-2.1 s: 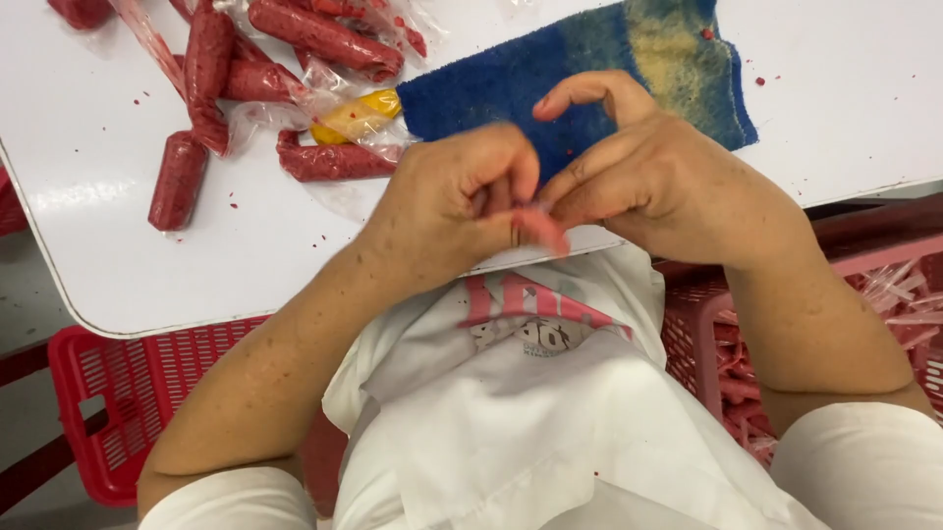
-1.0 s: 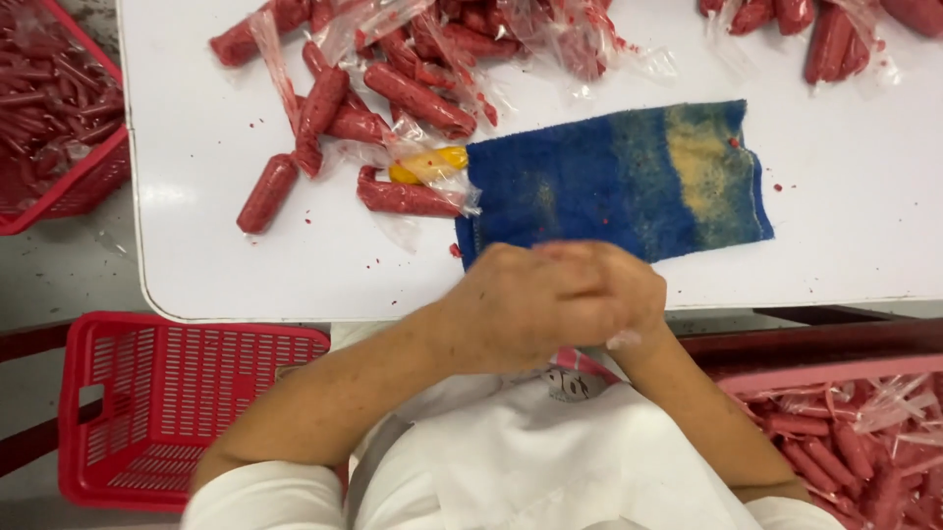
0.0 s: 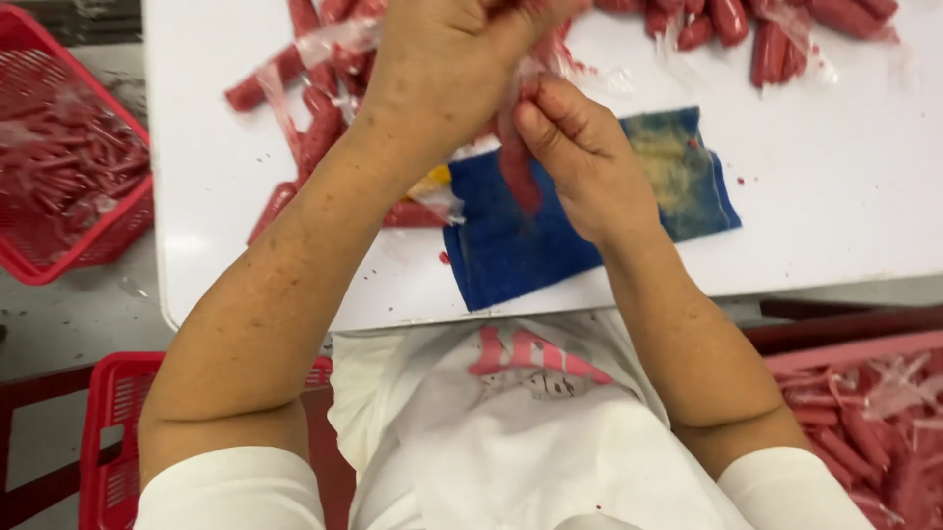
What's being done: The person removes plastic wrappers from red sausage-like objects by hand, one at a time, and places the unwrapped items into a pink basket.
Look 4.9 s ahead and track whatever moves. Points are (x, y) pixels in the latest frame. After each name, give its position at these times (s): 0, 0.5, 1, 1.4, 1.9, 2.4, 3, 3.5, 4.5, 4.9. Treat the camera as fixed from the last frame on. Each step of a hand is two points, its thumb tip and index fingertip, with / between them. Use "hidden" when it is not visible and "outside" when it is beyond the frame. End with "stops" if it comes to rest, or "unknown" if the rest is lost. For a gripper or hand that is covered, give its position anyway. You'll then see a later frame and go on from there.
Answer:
red sausage in clear wrapper: (519, 169) (531, 210) (548, 244) (534, 290) (519, 271) (535, 218) (555, 257) (577, 242) hidden hidden
red sausage in clear wrapper: hidden hidden hidden hidden hidden hidden hidden hidden (523, 167) (512, 195)
left hand: outside/(542, 23) (571, 110)/(597, 80) (499, 266)/(576, 219) (489, 385)/(513, 390) (560, 258)/(556, 293) (561, 235)/(544, 276) (579, 289)/(546, 251) (562, 244)/(573, 234) (546, 124)/(570, 152) (539, 209)/(498, 220)
right hand: (517, 106)/(524, 156) (561, 148)/(542, 111) (574, 239)/(533, 188) (539, 353)/(512, 368) (583, 238)/(573, 235) (584, 253)/(577, 255) (569, 270)/(545, 251) (554, 251)/(590, 224) (570, 200)/(562, 150) (857, 134)/(932, 111)

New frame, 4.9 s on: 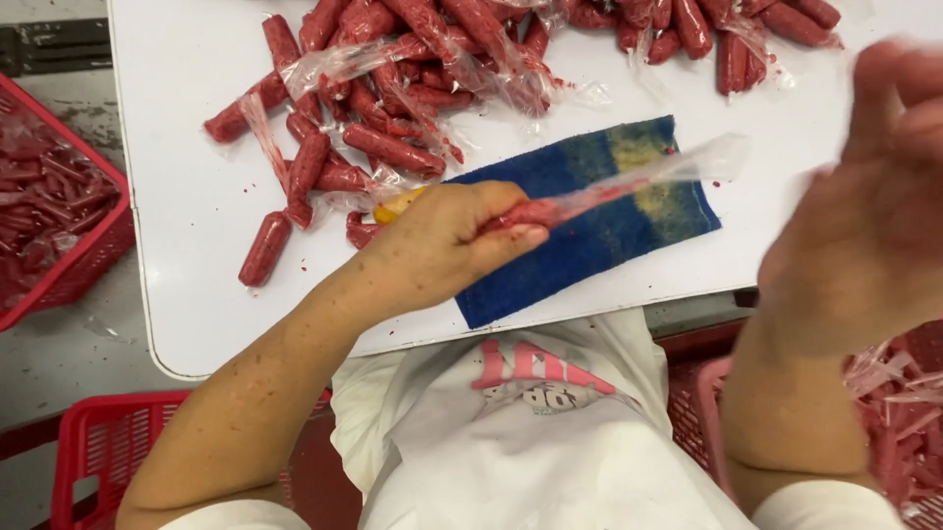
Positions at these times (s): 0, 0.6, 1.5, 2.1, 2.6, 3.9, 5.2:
red sausage in clear wrapper: (513, 219) (454, 247) (239, 182) (335, 133) (523, 242) (534, 273) (809, 355)
left hand: (540, 232)/(500, 245) (492, 265)/(485, 213) (256, 187)/(286, 152) (270, 95)/(320, 87) (417, 286)/(465, 288) (552, 310)/(529, 262) (510, 48)/outside
right hand: (840, 160)/(910, 143) (481, 216)/(464, 219) outside (350, 146)/(334, 128) (506, 280)/(494, 282) (553, 275)/(531, 267) (789, 367)/(781, 343)

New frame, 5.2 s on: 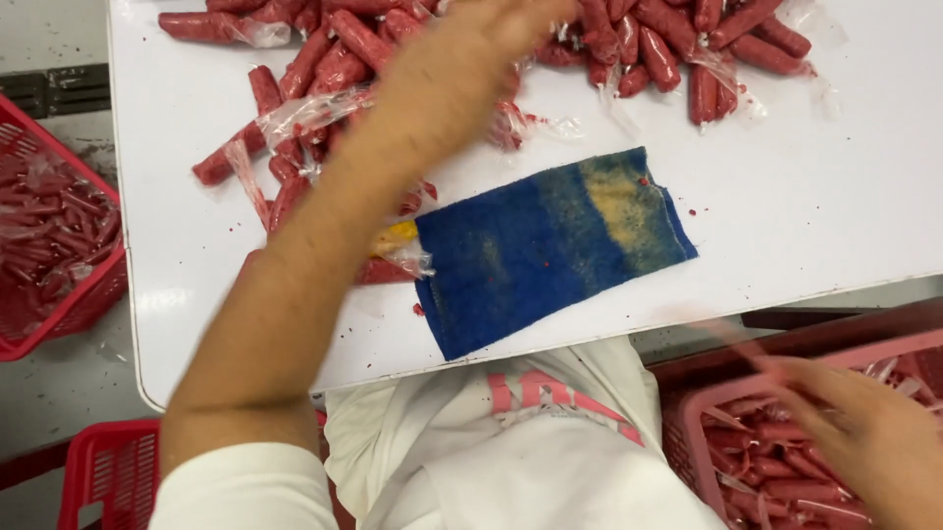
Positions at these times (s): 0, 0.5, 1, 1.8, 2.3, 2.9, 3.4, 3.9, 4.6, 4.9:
red sausage in clear wrapper: hidden (510, 251) (478, 278) (435, 272) (316, 248) (267, 236) (445, 262) (505, 320) (520, 293) (512, 294)
left hand: (485, 93)/(563, 39) (527, 226)/(543, 229) (503, 292)/(495, 295) (426, 287)/(418, 239) (310, 282)/(294, 145) (271, 221)/(276, 203) (359, 319)/(409, 326) (487, 379)/(494, 379) (530, 304)/(512, 274) (536, 319)/(502, 282)
right hand: (783, 402)/(774, 376) (584, 244)/(572, 159) (645, 295)/(657, 249) (450, 274)/(437, 255) (347, 264)/(347, 207) outside/(198, 2) (452, 259)/(464, 284) (535, 368)/(514, 382) (522, 291)/(515, 297) (520, 298)/(502, 285)

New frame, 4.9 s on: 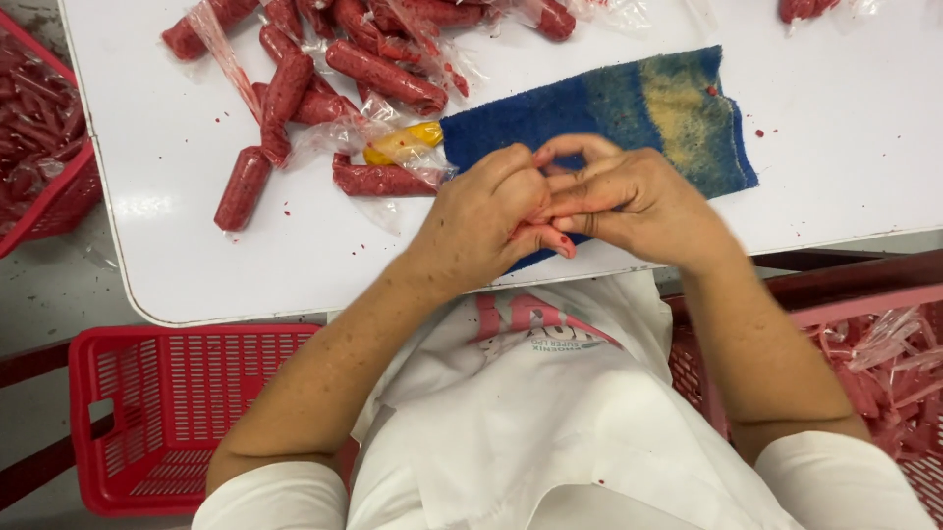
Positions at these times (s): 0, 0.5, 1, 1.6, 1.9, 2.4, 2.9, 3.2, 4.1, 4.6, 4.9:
red sausage in clear wrapper: (542, 221) (539, 208) (730, 302) hidden hidden hidden hidden hidden hidden hidden hidden
red sausage in clear wrapper: hidden hidden hidden (529, 134) (496, 169) (473, 193) (399, 256) (333, 199) (379, 100) (565, 176) (526, 207)
left hand: (571, 250)/(533, 206) (553, 199)/(565, 176) outside (559, 177)/(528, 162) (531, 195)/(487, 199) (495, 207)/(474, 144) (404, 294)/(436, 175) (309, 204)/(327, 82) (252, 48)/(291, 4) (387, 245)/(442, 213) (494, 313)/(501, 311)
right hand: (554, 226)/(533, 210) (544, 202)/(565, 184) (719, 273)/(706, 259) (585, 189)/(600, 107) (553, 143)/(528, 132) (476, 149)/(491, 169) (460, 176)/(484, 160) (343, 66)/(337, 24) (318, 80)/(313, 76) (532, 189)/(526, 203) (535, 274)/(509, 285)

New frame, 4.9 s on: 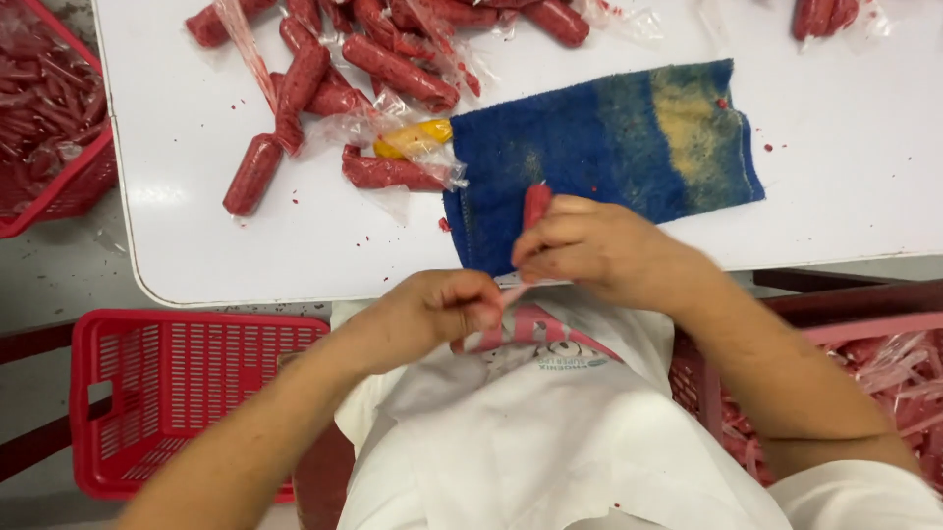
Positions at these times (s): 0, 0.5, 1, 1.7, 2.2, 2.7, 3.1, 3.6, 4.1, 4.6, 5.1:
red sausage in clear wrapper: (536, 209) (540, 163) (547, 223) (525, 203) (546, 246) hidden hidden hidden hidden hidden hidden
red sausage in clear wrapper: hidden hidden hidden hidden hidden hidden (552, 229) (555, 215) (533, 368) (511, 141) (538, 219)
left hand: (499, 312)/(506, 311) (566, 232)/(569, 251) (569, 269)/(540, 213) (504, 206)/(467, 142) (544, 95)/(543, 108) outside (596, 146)/(615, 138) (446, 263)/(493, 225) (518, 322)/(527, 327) (551, 201)/(547, 221) (567, 296)/(548, 208)
right hand: (543, 274)/(516, 285) (573, 205)/(570, 213) (560, 224)/(534, 226) (526, 193)/(555, 159) (541, 209)/(531, 207) (736, 241)/(773, 165) (565, 177)/(547, 197) (541, 226)/(520, 235) (586, 369)/(572, 371) (551, 158)/(543, 158) (553, 214)/(548, 236)

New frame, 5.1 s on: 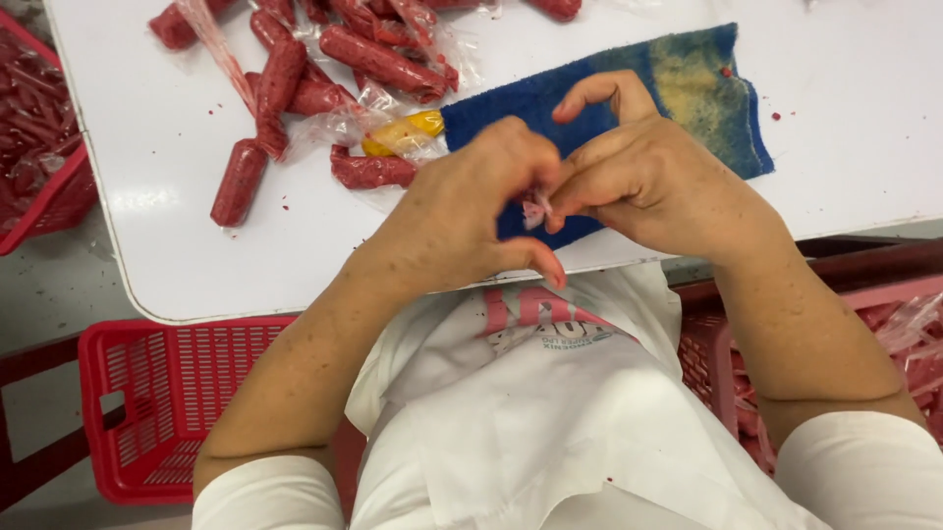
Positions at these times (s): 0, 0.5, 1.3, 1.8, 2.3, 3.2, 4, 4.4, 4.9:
red sausage in clear wrapper: (536, 203) (523, 170) (851, 341) hidden hidden hidden hidden hidden hidden
red sausage in clear wrapper: (278, 81) (278, 81) (278, 81) (278, 81) (278, 81) (362, 129) (576, 214) (567, 200) (548, 227)
left hand: (572, 282)/(547, 191) (551, 200)/(505, 142) (324, 114)/(293, 45) (218, 126)/(191, 161) (201, 122)/(199, 110) (359, 126)/(351, 109) (524, 247)/(503, 162) (595, 117)/(623, 154) (610, 2)/(595, 74)
right hand: (552, 197)/(548, 221) (539, 165)/(558, 143) (859, 289)/(853, 284) (808, 281)/(833, 278) (747, 262)/(833, 268) (569, 247)/(544, 234) (656, 143)/(612, 173) (617, 197)/(570, 215) (579, 201)/(530, 211)

